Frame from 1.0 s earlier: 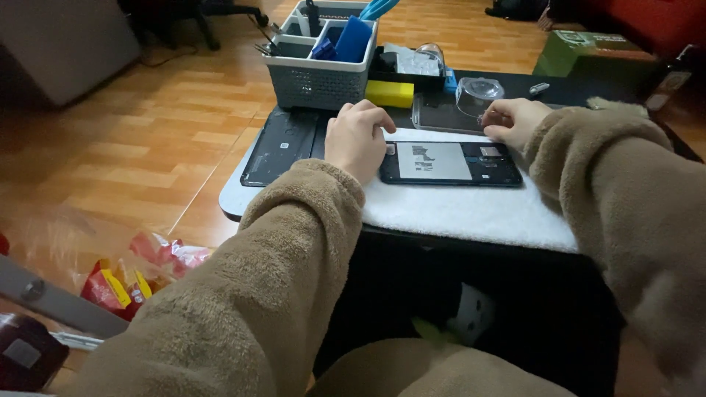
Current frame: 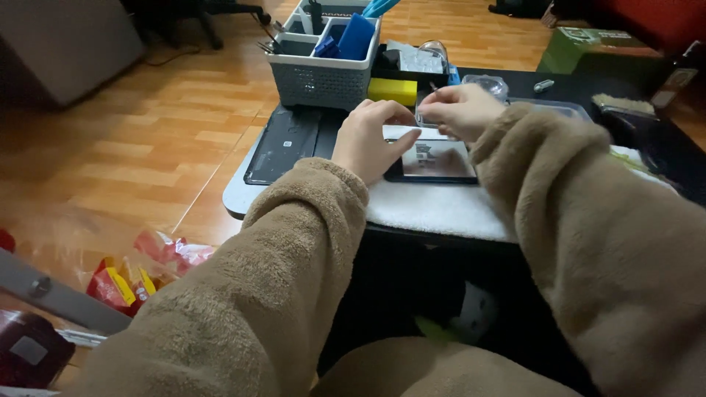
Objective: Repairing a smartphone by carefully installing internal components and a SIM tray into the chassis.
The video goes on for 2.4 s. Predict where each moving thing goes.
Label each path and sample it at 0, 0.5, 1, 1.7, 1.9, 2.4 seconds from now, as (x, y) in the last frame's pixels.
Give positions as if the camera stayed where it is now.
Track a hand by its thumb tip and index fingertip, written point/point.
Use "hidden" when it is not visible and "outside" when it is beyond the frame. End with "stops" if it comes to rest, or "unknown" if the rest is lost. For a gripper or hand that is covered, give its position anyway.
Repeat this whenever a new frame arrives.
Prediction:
small thin metal screwdriver: (435, 90) (434, 101) (439, 106) (432, 115) stops
right hand: (418, 112)/(416, 113) (410, 121)/(414, 121) (442, 113)/(443, 99) (420, 116)/(424, 110) (423, 103)/(425, 111) (427, 99)/(425, 117)

